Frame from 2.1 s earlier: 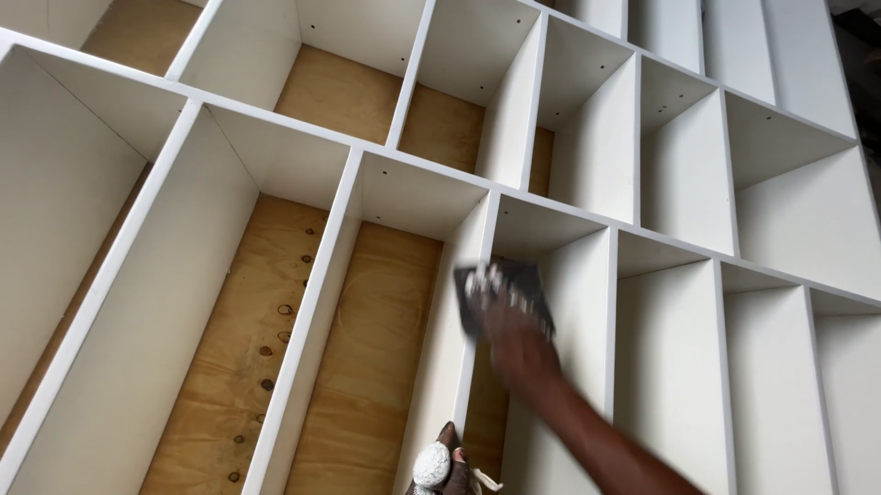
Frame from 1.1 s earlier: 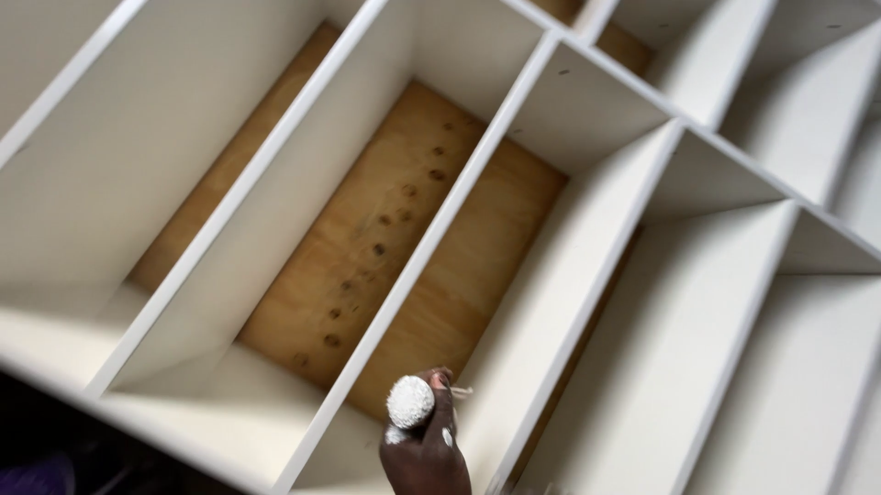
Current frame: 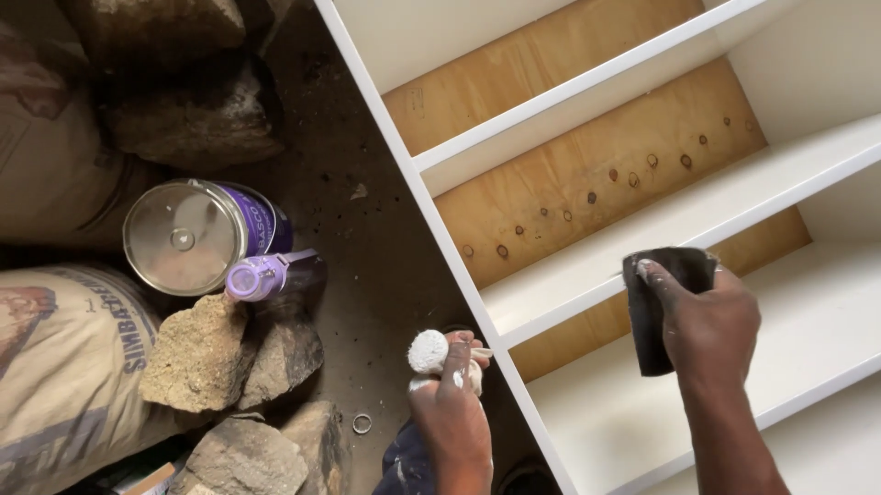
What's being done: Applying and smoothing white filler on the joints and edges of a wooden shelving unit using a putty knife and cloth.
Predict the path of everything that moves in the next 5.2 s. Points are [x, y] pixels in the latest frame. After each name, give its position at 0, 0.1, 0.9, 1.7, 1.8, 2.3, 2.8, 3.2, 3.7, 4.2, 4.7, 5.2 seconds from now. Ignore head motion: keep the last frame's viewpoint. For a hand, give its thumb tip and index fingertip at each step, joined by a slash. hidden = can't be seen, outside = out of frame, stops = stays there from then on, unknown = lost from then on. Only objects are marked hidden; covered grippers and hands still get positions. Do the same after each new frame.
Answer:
dark sandpaper sheet: [663, 302] [646, 314] [625, 300] [702, 268] [669, 270] [774, 225] outside [804, 196] [611, 302] [507, 363] [434, 171] [491, 159]
white cloth dauber: [431, 353] [435, 355] [469, 353] [619, 318] [636, 295] [737, 259] [742, 269] [686, 255] [635, 278] [356, 371] [377, 334] [449, 246]
left hand: [461, 345]/[480, 357] [464, 343]/[483, 353] [500, 334]/[508, 320] [659, 309]/[660, 294] [681, 286]/[678, 271] [782, 260]/[739, 218] [776, 277]/[733, 228] [725, 262]/[683, 231] [673, 267]/[659, 238] [373, 331]/[382, 303] [400, 302]/[406, 272] [491, 223]/[485, 209]
right hand: [634, 270]/[662, 270] [619, 280]/[638, 280] [633, 350]/[602, 309] [707, 301]/[684, 251] [677, 318]/[648, 273] [753, 266]/[752, 218] outside [796, 223]/[803, 168] [623, 348]/[624, 313] [478, 378]/[477, 331] [446, 206]/[401, 156] [499, 196]/[461, 146]

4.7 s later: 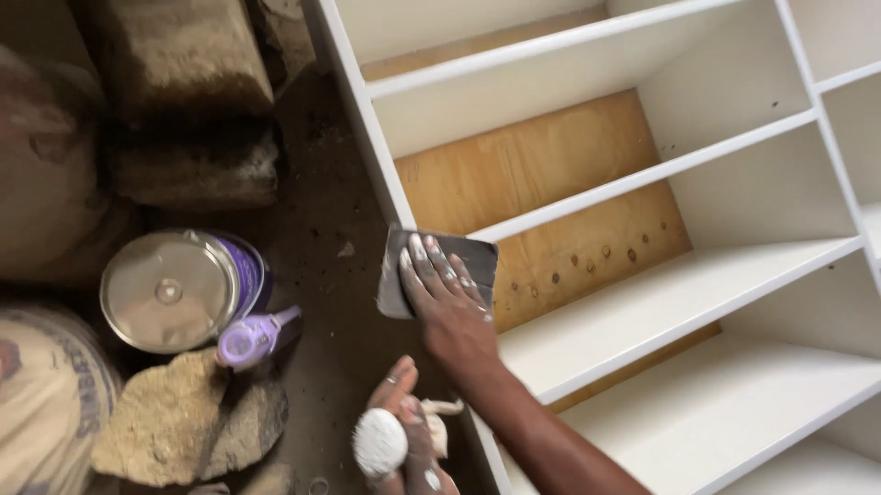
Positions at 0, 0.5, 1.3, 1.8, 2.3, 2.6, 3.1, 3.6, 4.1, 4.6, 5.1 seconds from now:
dark sandpaper sheet: [436, 275] [485, 266] [694, 179] [746, 153] [665, 190] [764, 153] [548, 263] [411, 199] [508, 13] [628, 34] [668, 35]
white cloth dauber: [383, 440] [460, 366] [505, 316] [594, 201] [573, 185] [581, 190] [522, 156] [290, 126] [300, 105] [441, 99] [541, 69]
left hand: [407, 409]/[411, 376] [499, 350]/[490, 331] [528, 308]/[523, 304] [618, 205]/[606, 183] [605, 181]/[592, 179] [614, 186]/[605, 185] [548, 146]/[550, 149] [312, 105]/[341, 112] [319, 77]/[351, 96] [470, 86]/[465, 89] [569, 62]/[534, 38]
right hand: [443, 306]/[408, 259] [488, 299]/[460, 252] [672, 224]/[665, 176] [730, 184]/[744, 131] [671, 203]/[662, 157] [749, 183]/[763, 133] [574, 243]/[578, 233] [404, 208]/[431, 207] [519, 42]/[513, 22] [612, 87]/[605, 32] [661, 79]/[655, 35]

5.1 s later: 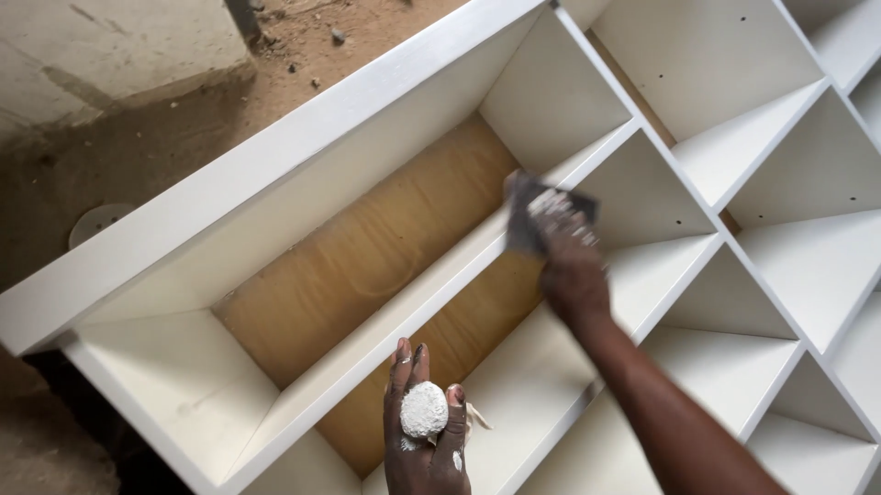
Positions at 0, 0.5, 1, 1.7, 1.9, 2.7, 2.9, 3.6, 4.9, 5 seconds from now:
dark sandpaper sheet: [551, 217] [610, 155] [291, 432] [267, 178] [192, 252] [320, 161] [338, 121] [219, 229] [193, 469] outside
white cloth dauber: [424, 410] [402, 391] outside outside outside outside outside [20, 370] outside outside
left hand: [453, 394]/[405, 350] [432, 367]/[406, 340] [217, 455]/[227, 421] outside/[173, 490] outside/[100, 461] outside outside [36, 342]/[48, 321] outside outside
right hand: [559, 265]/[537, 220] [607, 211]/[595, 141] [243, 487]/[247, 459] [289, 226]/[269, 157] [207, 292]/[154, 248] [323, 200]/[302, 174] [328, 169]/[312, 132] [213, 268]/[210, 235] [209, 429]/[216, 436] [294, 481]/outside

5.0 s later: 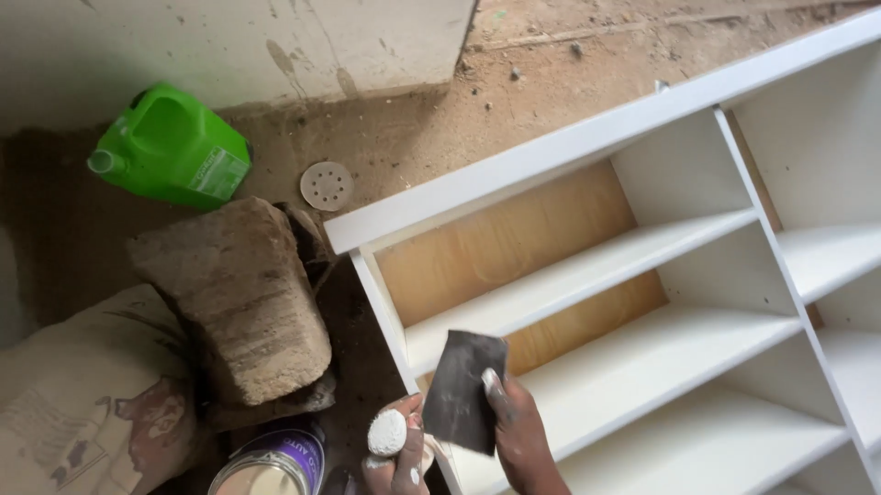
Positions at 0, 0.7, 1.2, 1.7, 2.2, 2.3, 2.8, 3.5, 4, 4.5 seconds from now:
dark sandpaper sheet: [464, 391] outside hidden hidden hidden hidden hidden hidden hidden hidden
white cloth dauber: [388, 433] outside outside hidden hidden hidden hidden hidden hidden hidden
left hand: [415, 420]/[421, 403] outside outside unknown
right hand: [487, 372]/[470, 385] outside unknown

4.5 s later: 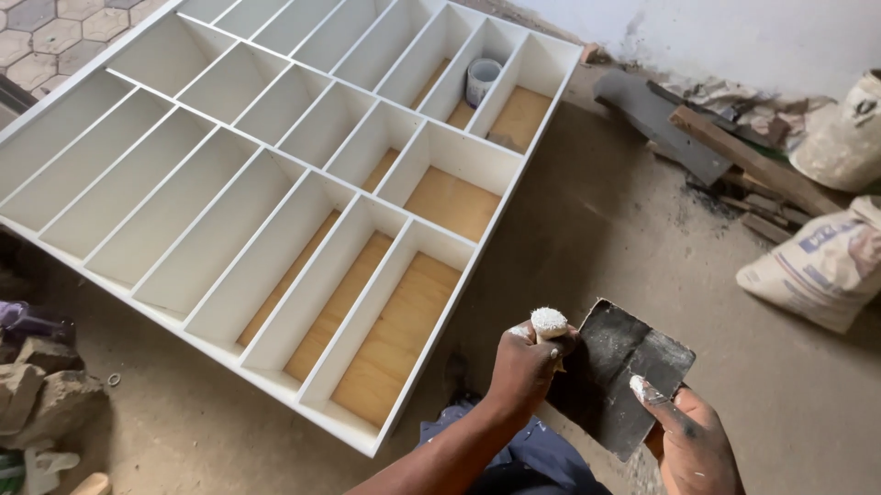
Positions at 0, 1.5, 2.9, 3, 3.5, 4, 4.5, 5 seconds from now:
dark sandpaper sheet: [619, 377] [614, 86] outside outside outside outside outside outside
white cloth dauber: [549, 325] [508, 121] outside outside outside outside outside outside
left hand: [570, 340]/[572, 343] [510, 108]/[532, 108] outside outside outside outside outside outside
right hand: [637, 383]/[629, 373] [613, 83]/[610, 88] outside outside outside outside outside outside

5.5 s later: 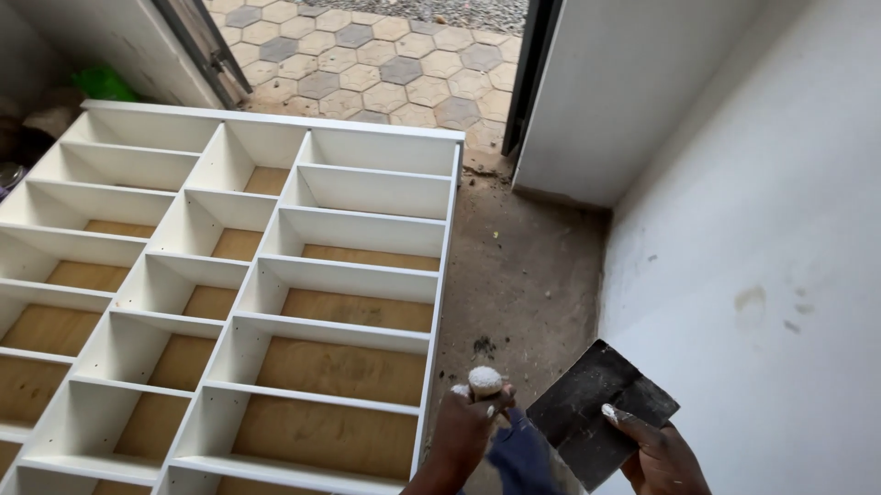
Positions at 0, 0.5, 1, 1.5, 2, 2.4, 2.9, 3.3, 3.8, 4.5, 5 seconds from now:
dark sandpaper sheet: [602, 414] [602, 194] [541, 130] [491, 54] [447, 98] [454, 137] [424, 125] [444, 130] [390, 128] [333, 120] [348, 123]
white cloth dauber: [485, 381] [512, 205] [451, 127] [434, 104] [429, 133] [436, 147] [418, 142] [414, 150] [348, 151] [345, 146] [344, 145]
left hand: [515, 391]/[515, 395] [533, 202]/[536, 212] [461, 115]/[477, 120] [441, 92]/[456, 95] [440, 129]/[433, 122] [439, 139]/[442, 141] [420, 132]/[425, 138] [416, 143]/[413, 148] [352, 146]/[348, 156] [346, 141]/[337, 146] [345, 140]/[337, 145]
right hand: [608, 404]/[609, 400] [622, 217]/[609, 189] [560, 142]/[543, 127] [491, 41]/[481, 61] [455, 99]/[449, 103] [452, 151]/[446, 133] [426, 135]/[414, 124] [443, 140]/[436, 127] [391, 136]/[379, 127] [334, 127]/[318, 119] [353, 132]/[335, 121]

